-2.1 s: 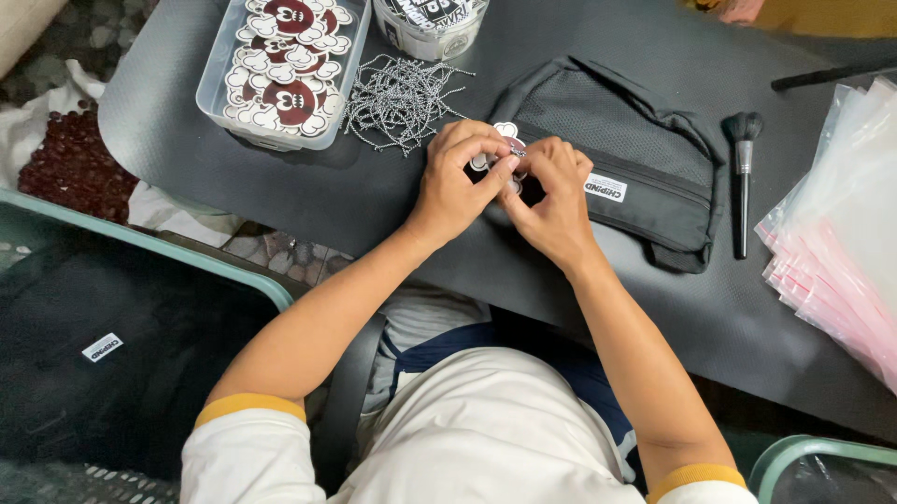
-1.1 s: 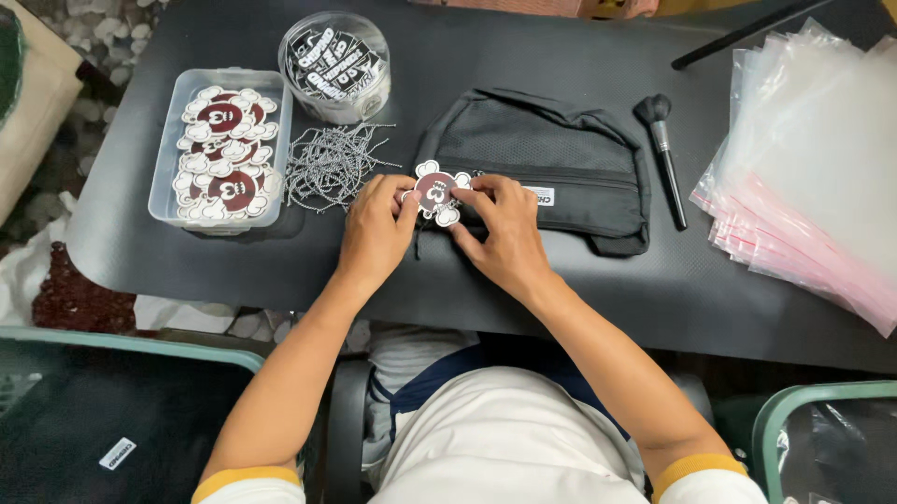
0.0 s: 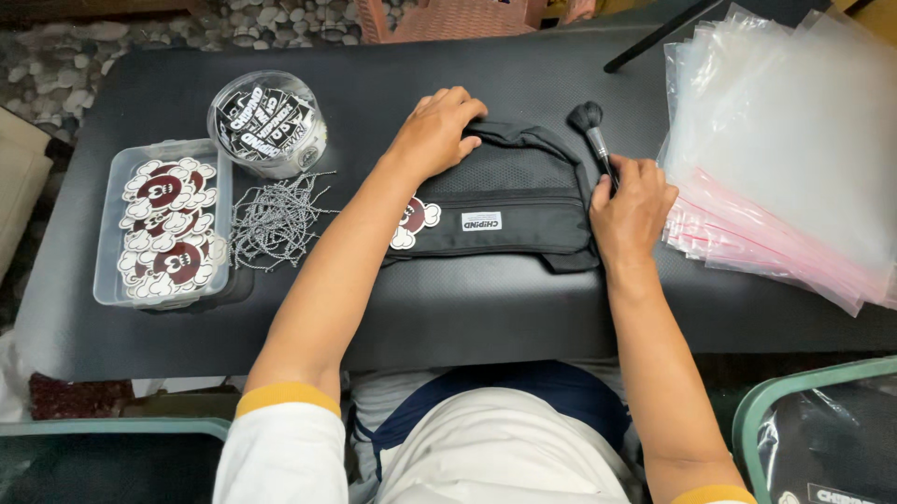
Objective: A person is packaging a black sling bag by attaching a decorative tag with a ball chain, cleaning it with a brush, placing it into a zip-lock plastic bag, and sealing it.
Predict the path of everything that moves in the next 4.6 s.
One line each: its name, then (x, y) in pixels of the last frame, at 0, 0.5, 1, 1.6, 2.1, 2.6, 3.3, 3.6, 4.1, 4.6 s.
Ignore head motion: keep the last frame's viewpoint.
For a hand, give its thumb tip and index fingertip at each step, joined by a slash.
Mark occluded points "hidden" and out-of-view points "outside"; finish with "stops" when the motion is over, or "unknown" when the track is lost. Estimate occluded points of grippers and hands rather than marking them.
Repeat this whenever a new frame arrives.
black makeup brush: (603, 157) (612, 138) (595, 134) (531, 150) (576, 132) (578, 136) (505, 144) (463, 162) (449, 158) (510, 182)
left hand: (477, 143)/(483, 119) (498, 130)/(490, 128) (494, 126)/(487, 130) (481, 120)/(485, 129) (492, 124)/(481, 131) (492, 124)/(482, 132) (412, 126)/(412, 135) (411, 124)/(413, 130) stops
right hand: (606, 180)/(612, 161) (614, 170)/(624, 147) (611, 164)/(620, 155) (554, 161)/(549, 152) (604, 127)/(602, 132) (606, 137)/(598, 139) (528, 149)/(524, 145) (487, 155)/(482, 157) (470, 159)/(464, 156) (542, 180)/(538, 180)

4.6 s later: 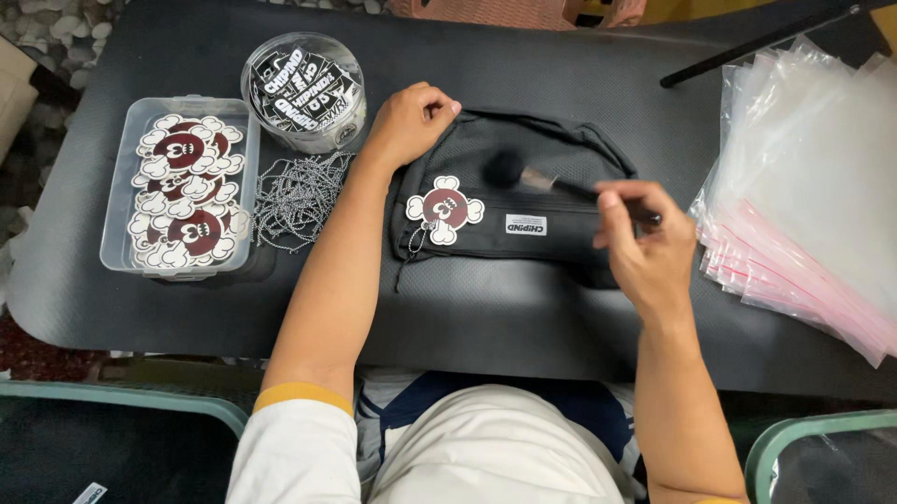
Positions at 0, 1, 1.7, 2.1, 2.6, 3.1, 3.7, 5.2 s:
black sling bag: (514, 189) (514, 188) (513, 188) (514, 188) (523, 189) (528, 189) (607, 136) (512, 179)
black makeup brush: (570, 189) (604, 215) (530, 152) (631, 210) (691, 202) (691, 185) (836, 71) (539, 188)
left hand: (455, 106)/(454, 116) (454, 109)/(453, 118) (450, 98)/(454, 112) (453, 103)/(447, 116) (472, 136)/(455, 122) (471, 271)/(467, 216) (474, 215)/(489, 197) (452, 197)/(446, 186)
right hand: (608, 193)/(602, 192) (637, 241)/(634, 228) (546, 171)/(543, 157) (658, 224)/(650, 219) (668, 236)/(661, 228) (647, 225)/(673, 214) (788, 116)/(800, 108) (584, 161)/(565, 164)

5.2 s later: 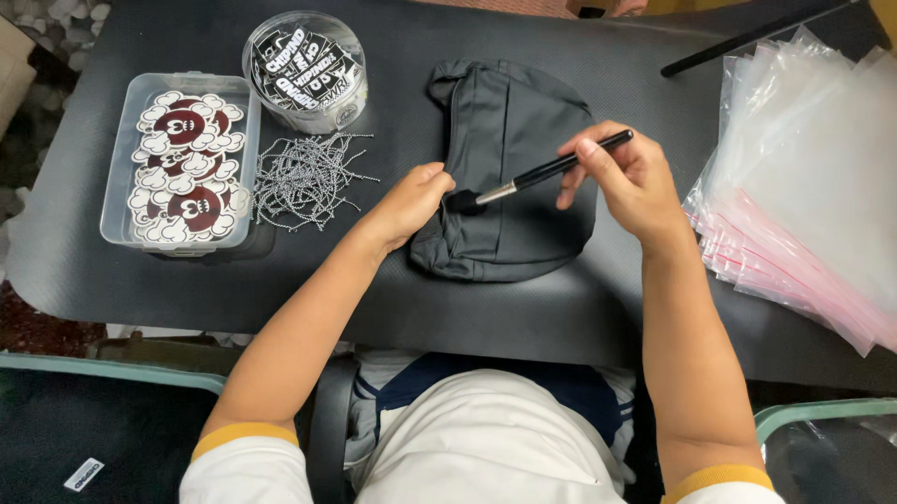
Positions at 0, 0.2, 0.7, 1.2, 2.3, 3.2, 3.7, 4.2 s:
black sling bag: (513, 168) (513, 169) (514, 170) (515, 166) (512, 167) (556, 203) (529, 202) (531, 196)
black makeup brush: (540, 172) (561, 92) (559, 157) (596, 241) (640, 91) (652, 74) (634, 90) (591, 99)
left hand: (453, 183)/(447, 174) (446, 185)/(429, 188) (452, 183)/(447, 171) (456, 180)/(451, 167) (475, 186)/(475, 177) (492, 137)/(511, 149) (424, 125)/(430, 89) (471, 141)/(463, 115)
right hand: (585, 145)/(566, 149) (592, 89)/(583, 89) (589, 144)/(577, 148) (633, 194)/(616, 218) (653, 108)/(656, 97) (675, 114)/(672, 95) (677, 113)/(666, 103) (630, 117)/(622, 99)

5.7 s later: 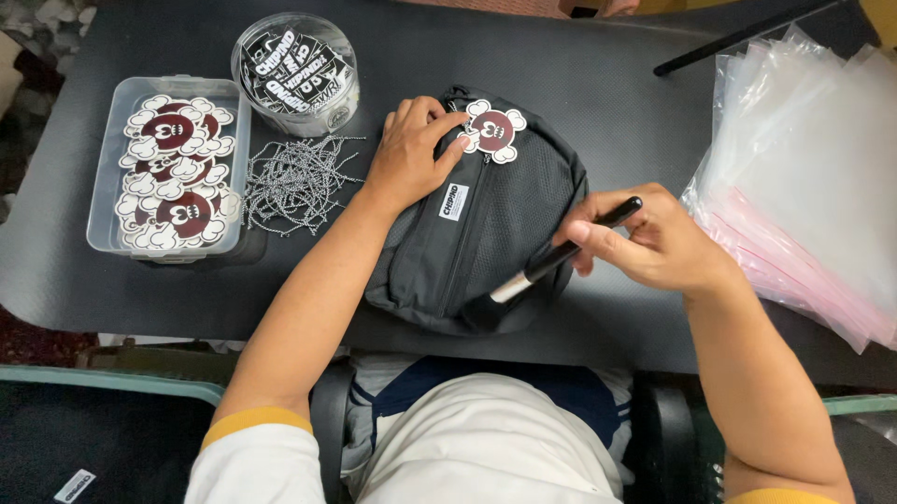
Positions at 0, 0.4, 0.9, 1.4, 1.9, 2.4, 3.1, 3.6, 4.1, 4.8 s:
black sling bag: (488, 213) (485, 215) (487, 214) (484, 215) (486, 214) (504, 206) stops
black makeup brush: (552, 260) (516, 237) (559, 136) (522, 193) (628, 214) (609, 150) (580, 92) (595, 110) (594, 234) (537, 93)
left hand: (465, 144)/(465, 121) (465, 144)/(465, 121) (466, 147)/(453, 110) (462, 152)/(457, 119) (462, 149)/(458, 113) (467, 157)/(470, 121) (470, 160)/(484, 130) (470, 163)/(478, 130) (471, 161)/(478, 130) (468, 162)/(457, 130)
right hand: (569, 226)/(567, 250) (530, 224)/(527, 230) (583, 134)/(576, 136) (549, 159)/(541, 177) (668, 128)/(651, 169) (594, 158)/(610, 158) (603, 88)/(599, 87) (615, 101)/(611, 108) (620, 170)/(606, 215) (555, 105)/(549, 91)

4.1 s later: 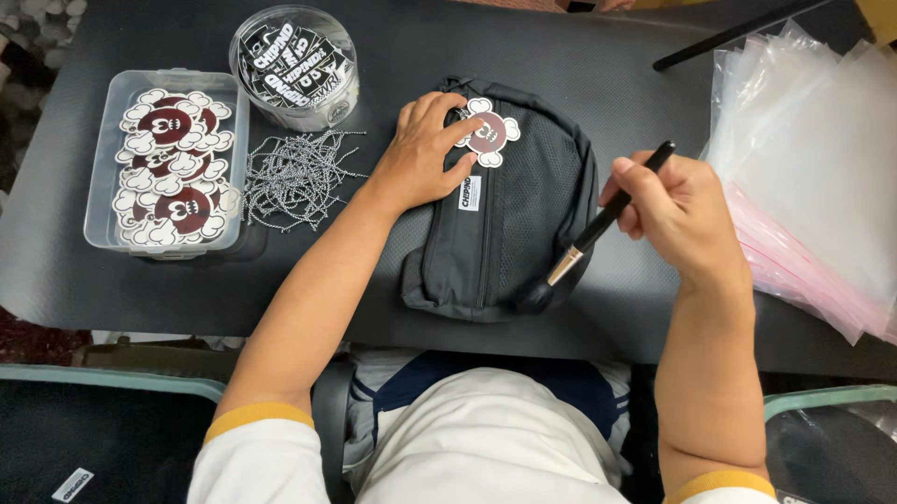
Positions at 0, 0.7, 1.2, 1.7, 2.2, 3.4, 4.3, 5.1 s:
black makeup brush: (596, 228) (540, 88) (531, 150) (601, 134) (611, 206) (540, 129) (631, 193) (544, 272)
left hand: (472, 156)/(479, 125) (468, 157)/(458, 125) (451, 144)/(461, 126) (456, 144)/(462, 123) (463, 150)/(471, 124) (462, 156)/(459, 138) (462, 153)/(472, 128) (460, 158)/(470, 131)
right hand: (622, 165)/(608, 209) (557, 99)/(552, 86) (550, 151)/(541, 148) (645, 130)/(626, 127) (633, 169)/(631, 215) (565, 136)/(555, 127) (672, 169)/(650, 185) (571, 237)/(565, 256)

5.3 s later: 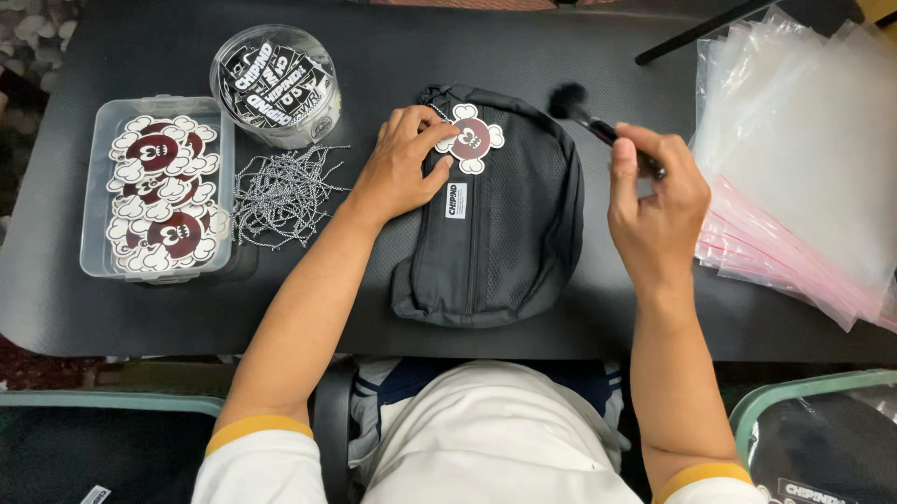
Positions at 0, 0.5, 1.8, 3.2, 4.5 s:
black makeup brush: (607, 134) (598, 234) (644, 178) (644, 178) (573, 134)
left hand: (447, 163)/(454, 137) (447, 164)/(455, 138) (439, 146)/(429, 123) (445, 147)/(439, 122) (450, 151)/(451, 125)
right hand: (629, 140)/(617, 132) (634, 169)/(616, 201) (565, 199)/(584, 169) (588, 181)/(586, 171) (586, 136)/(584, 130)

